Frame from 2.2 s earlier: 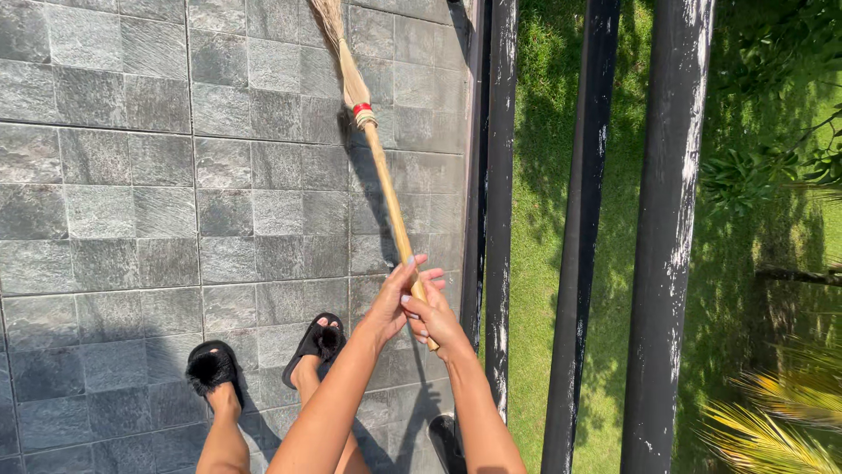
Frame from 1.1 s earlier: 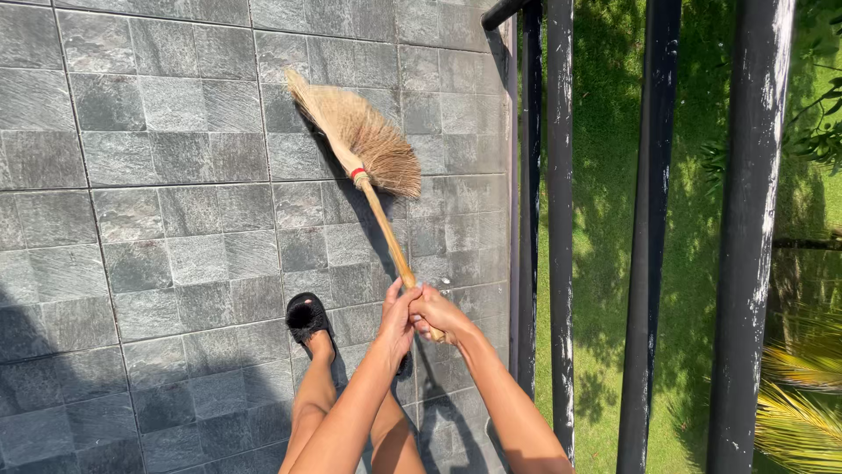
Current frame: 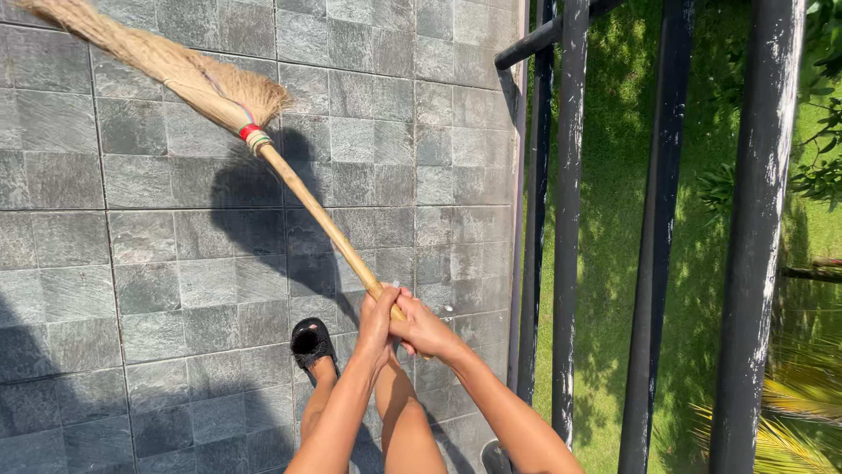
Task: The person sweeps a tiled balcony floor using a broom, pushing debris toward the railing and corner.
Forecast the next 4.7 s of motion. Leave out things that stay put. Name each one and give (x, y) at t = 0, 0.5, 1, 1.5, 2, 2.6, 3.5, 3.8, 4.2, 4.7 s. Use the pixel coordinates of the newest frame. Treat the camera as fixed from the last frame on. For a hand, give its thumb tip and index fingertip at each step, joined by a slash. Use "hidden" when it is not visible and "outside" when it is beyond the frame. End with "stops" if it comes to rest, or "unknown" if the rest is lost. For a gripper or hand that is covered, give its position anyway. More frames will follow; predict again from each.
straw broom with wooden handle and red band: (258, 140) (503, 147) (529, 107) (532, 95) (500, 75) (429, 37) outside (102, 36) outside outside
left hand: (395, 288)/(398, 293) (497, 232)/(497, 243) (536, 217)/(542, 225) (537, 213)/(540, 222) (532, 209)/(535, 217) (495, 164)/(506, 173) (352, 111)/(361, 124) (252, 122)/(269, 129) (310, 106)/(320, 127) (172, 175)/(193, 187)
right hand: (381, 325)/(380, 318) (484, 243)/(483, 244) (526, 223)/(527, 226) (529, 224)/(528, 228) (519, 227)/(515, 220) (482, 189)/(484, 187) (334, 142)/(339, 148) (265, 158)/(269, 151) (306, 160)/(313, 159) (192, 215)/(200, 211)

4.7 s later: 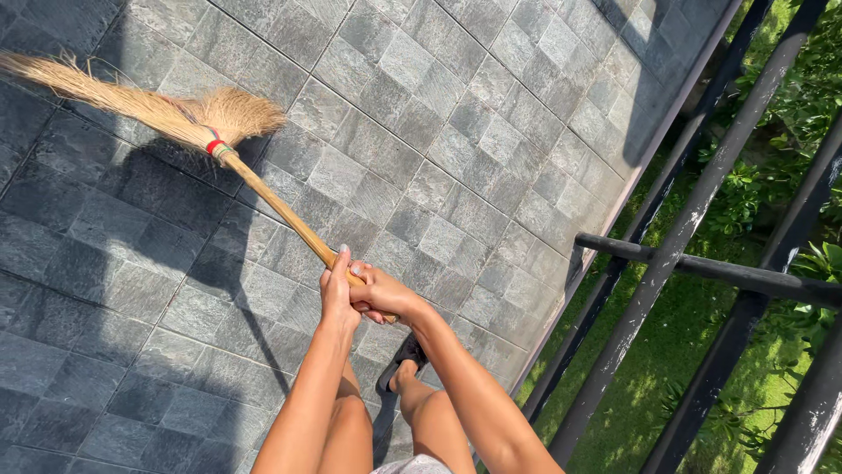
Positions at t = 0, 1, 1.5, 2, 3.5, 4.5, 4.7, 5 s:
straw broom with wooden handle and red band: (222, 153) (532, 120) (638, 217) (671, 216) (615, 70) (697, 148) (694, 120) (711, 140)
left hand: (344, 248)/(350, 263) (556, 262)/(553, 260) (599, 295)/(594, 295) (629, 289)/(622, 297) (591, 193)/(589, 199) (655, 212)/(649, 220) (672, 210)/(662, 213) (664, 208)/(659, 219)
right hand: (348, 295)/(354, 293) (552, 291)/(549, 300) (594, 293)/(589, 298) (612, 297)/(615, 296) (594, 206)/(586, 205) (651, 220)/(642, 221) (669, 221)/(665, 224) (663, 210)/(661, 214)

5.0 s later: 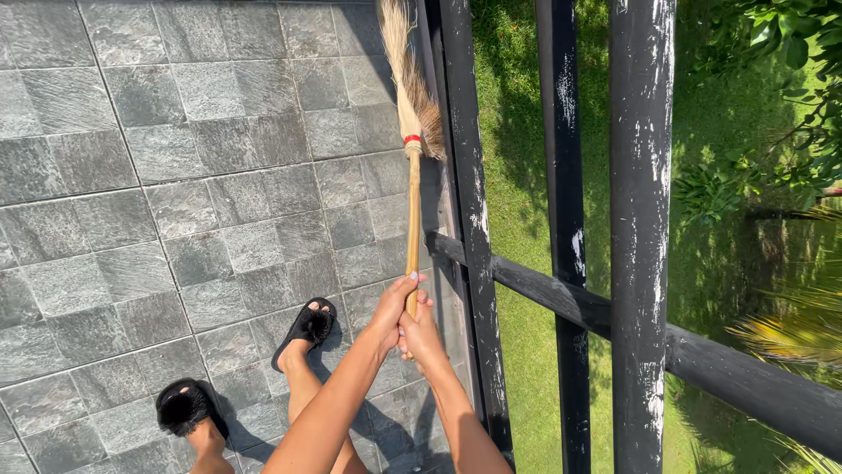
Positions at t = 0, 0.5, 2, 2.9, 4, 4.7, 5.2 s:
straw broom with wooden handle and red band: (413, 146) (397, 131) outside outside outside outside outside
left hand: (414, 275)/(425, 277) (417, 284)/(422, 281) (48, 251)/(97, 252) (290, 148)/(311, 159) (373, 123)/(385, 135) outside/(17, 65) outside/(37, 47)
right hand: (398, 306)/(404, 305) (394, 314)/(397, 314) (35, 312)/(44, 320) (273, 180)/(279, 190) (353, 154)/(358, 154) outside outside

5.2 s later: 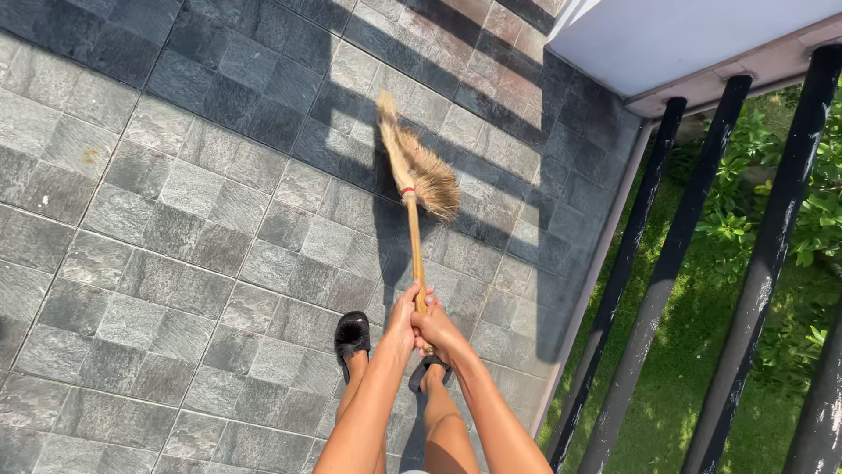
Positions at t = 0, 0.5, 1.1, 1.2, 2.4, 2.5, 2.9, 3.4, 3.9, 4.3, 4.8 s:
straw broom with wooden handle and red band: (409, 198) (372, 150) (543, 170) (541, 161) (478, 10) outside outside outside outside outside (264, 124)
left hand: (415, 282)/(430, 291) (457, 268)/(457, 270) (557, 254)/(561, 263) (567, 255)/(567, 268) (546, 114)/(565, 127) (547, 93)/(564, 108) (549, 58)/(549, 67) (628, 5)/(636, 16) (532, 33)/(539, 35) outside/(558, 5) (353, 144)/(372, 147)
right hand: (413, 319)/(417, 309) (460, 306)/(466, 309) (567, 276)/(570, 273) (576, 278)/(579, 276) (558, 147)/(553, 146) (558, 135)/(550, 129) (580, 35)/(584, 33) (660, 20)/(652, 22) (561, 38)/(560, 35) (567, 29)/(568, 27) (376, 163)/(383, 156)

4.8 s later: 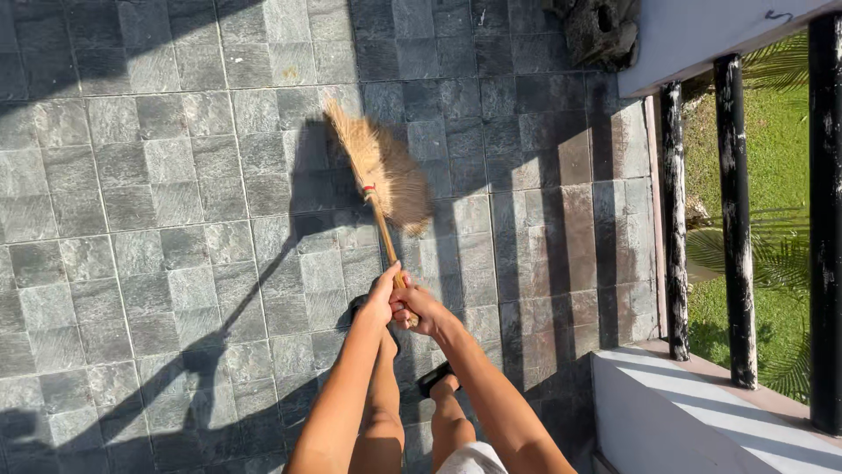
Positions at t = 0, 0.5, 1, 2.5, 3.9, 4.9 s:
straw broom with wooden handle and red band: (371, 195) (412, 121) (299, 188) (471, 26) outside outside
left hand: (399, 265)/(405, 281) (411, 251)/(434, 256) (342, 248)/(349, 266) (536, 125)/(558, 129) (365, 28)/(377, 43) outside
right hand: (390, 296)/(398, 299) (401, 283)/(407, 290) (341, 272)/(350, 274) (540, 152)/(543, 150) (363, 71)/(365, 72) outside

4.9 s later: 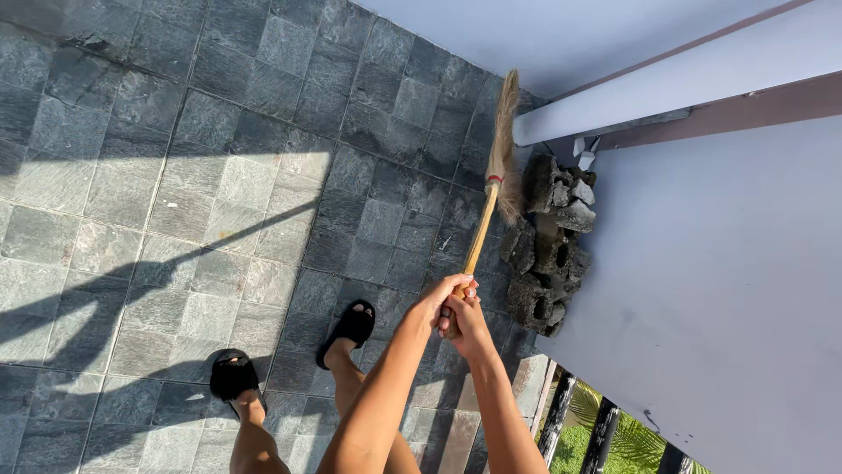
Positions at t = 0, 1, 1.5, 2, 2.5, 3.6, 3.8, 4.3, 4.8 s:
straw broom with wooden handle and red band: (493, 186) (507, 93) (524, 115) (545, 113) (476, 80) (377, 98) (222, 36) outside outside
left hand: (470, 274)/(473, 287) (500, 226)/(498, 224) (535, 226)/(524, 227) (543, 221)/(530, 224) (555, 215)/(551, 222) (391, 161)/(391, 171) (259, 132)/(273, 144) (236, 42)/(260, 31) (290, 19)/(293, 8)
right hand: (445, 295)/(449, 303) (518, 225)/(521, 230) (574, 263)/(579, 258) (573, 265)/(580, 260) (532, 242)/(532, 236) (386, 183)/(393, 184) (267, 164)/(274, 162) (253, 90)/(258, 85) (302, 53)/(304, 54)

